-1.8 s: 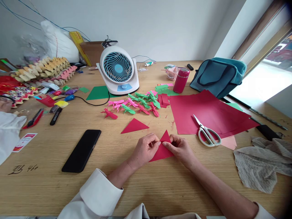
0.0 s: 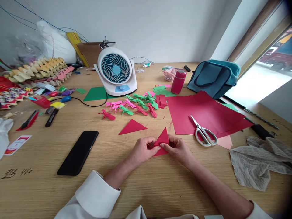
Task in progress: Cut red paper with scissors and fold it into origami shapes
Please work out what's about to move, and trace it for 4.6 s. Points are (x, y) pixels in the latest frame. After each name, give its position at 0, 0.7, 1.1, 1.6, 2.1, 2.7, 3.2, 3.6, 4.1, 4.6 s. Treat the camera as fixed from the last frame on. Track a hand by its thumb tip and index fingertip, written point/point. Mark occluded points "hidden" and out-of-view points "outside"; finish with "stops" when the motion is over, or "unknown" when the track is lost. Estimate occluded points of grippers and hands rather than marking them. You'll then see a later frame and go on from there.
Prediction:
folded red paper triangle: (162, 141) (162, 142) (164, 140) (160, 140) (159, 145) (157, 145) (157, 149) (156, 154) (162, 139) (161, 135)
left hand: (159, 147)/(156, 150) (156, 148)/(153, 151) (155, 145)/(153, 147) (149, 136)/(151, 137) (148, 134)/(151, 126) (158, 142)/(156, 143) (157, 140)/(152, 144) (153, 136)/(149, 143) (160, 142)/(155, 150) (153, 135)/(153, 146)
right hand: (161, 145)/(160, 145) (160, 145)/(158, 146) (163, 143)/(164, 145) (170, 135)/(165, 129) (163, 143)/(162, 141) (159, 147)/(161, 148) (157, 150)/(164, 153) (157, 153)/(162, 156) (164, 140)/(161, 141) (161, 144)/(165, 147)

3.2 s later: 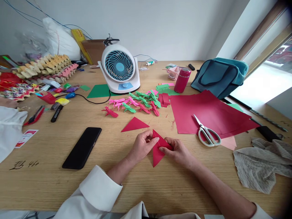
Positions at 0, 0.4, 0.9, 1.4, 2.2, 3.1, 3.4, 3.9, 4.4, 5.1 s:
folded red paper triangle: (159, 147) (158, 152) (165, 137) (164, 133) (163, 132) (164, 132) (164, 132) (164, 133) (165, 135) (165, 138)
left hand: (159, 138)/(154, 142) (156, 134)/(152, 140) (163, 140)/(157, 148) (156, 133)/(155, 144) (158, 137)/(155, 142) (164, 143)/(163, 141) (165, 143)/(161, 144) (165, 145)/(162, 144) (165, 147)/(164, 145) (165, 148)/(163, 148)
right hand: (159, 148)/(166, 152) (159, 151)/(164, 154) (166, 139)/(163, 139) (163, 142)/(168, 146) (163, 143)/(168, 146) (162, 144)/(164, 145) (162, 145)/(165, 146) (163, 145)/(161, 143) (165, 142)/(163, 142) (165, 142)/(163, 142)

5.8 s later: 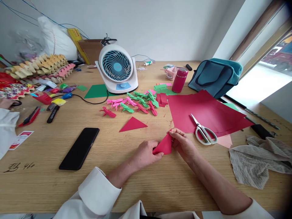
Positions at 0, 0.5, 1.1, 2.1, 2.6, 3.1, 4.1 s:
folded red paper triangle: (165, 145) (164, 145) (165, 141) (166, 131) (167, 127) (170, 133) (164, 125)
red paper triangle: (133, 125) (133, 125) (133, 125) (133, 125) (133, 125) (136, 124) (140, 122)
left hand: (161, 154)/(158, 155) (162, 149)/(160, 151) (162, 149)/(165, 144) (157, 137)/(154, 143) (156, 138)/(156, 147) (135, 124)/(136, 118) (136, 124)/(136, 124)
right hand: (170, 132)/(171, 134) (164, 137)/(165, 141) (168, 133)/(168, 135) (169, 131)/(166, 130) (171, 128)/(171, 132) (174, 126)/(174, 125) (173, 127)/(172, 123)

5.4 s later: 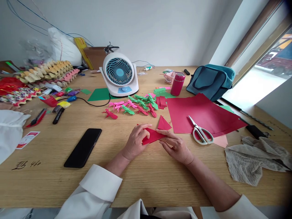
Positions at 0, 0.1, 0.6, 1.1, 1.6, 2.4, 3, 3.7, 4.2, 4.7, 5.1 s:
red paper triangle: (152, 136) (152, 136) (153, 141) (153, 149) (154, 149) (153, 148) (152, 148) (151, 146) (153, 145) (157, 147) (157, 148)
left hand: (148, 138)/(148, 139) (147, 138)/(148, 140) (153, 142)/(153, 139) (154, 148)/(157, 145) (157, 155)/(156, 149) (152, 145)/(151, 146) (154, 149)/(153, 144) (154, 150)/(152, 149) (154, 146)/(152, 148) (155, 148)/(153, 149) (155, 149)/(154, 149)
right hand: (162, 143)/(156, 141) (162, 143)/(156, 142) (162, 141)/(163, 136) (161, 147)/(157, 147) (161, 149)/(159, 150) (160, 145)/(161, 148) (160, 144)/(160, 147) (159, 148)/(157, 148) (160, 142)/(159, 143) (164, 147)/(163, 151) (165, 148)/(167, 153)

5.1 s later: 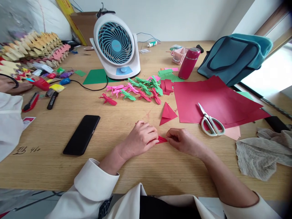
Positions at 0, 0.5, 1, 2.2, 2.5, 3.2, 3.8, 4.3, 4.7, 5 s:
left hand: (159, 141)/(157, 141) (158, 138)/(157, 139) (156, 135)/(155, 138) (157, 133)/(157, 136) (157, 134)/(157, 135) (157, 133)/(155, 135) (153, 136)/(153, 139) (155, 138)/(158, 139) stops
right hand: (170, 140)/(172, 144) (169, 139)/(173, 144) (169, 140)/(166, 138) (166, 133)/(167, 134) (167, 133)/(168, 131) (168, 132)/(169, 129) (168, 135)/(167, 138) (168, 141)/(168, 144) (168, 142)/(172, 146) (171, 142)/(171, 145)

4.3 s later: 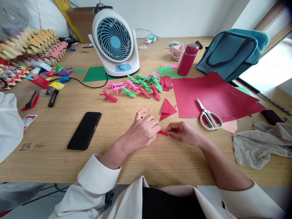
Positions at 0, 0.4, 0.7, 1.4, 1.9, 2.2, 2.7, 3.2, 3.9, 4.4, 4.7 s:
left hand: (155, 131)/(158, 132) (157, 131)/(159, 133) (157, 132)/(158, 132) (153, 127)/(154, 130) (152, 127)/(154, 130) (152, 127)/(153, 130) (152, 126)/(151, 129) (154, 127)/(153, 130) (155, 127)/(154, 127) (158, 130)/(159, 127) (157, 131)/(157, 131)
right hand: (167, 134)/(167, 137) (168, 135)/(171, 139) (170, 135)/(170, 138) (166, 133)/(166, 134) (165, 130)/(165, 131) (166, 129)/(166, 130) (166, 126)/(168, 130) (166, 127)/(168, 130) (166, 127)/(168, 130) (164, 129)/(166, 131) (164, 129)/(167, 132)

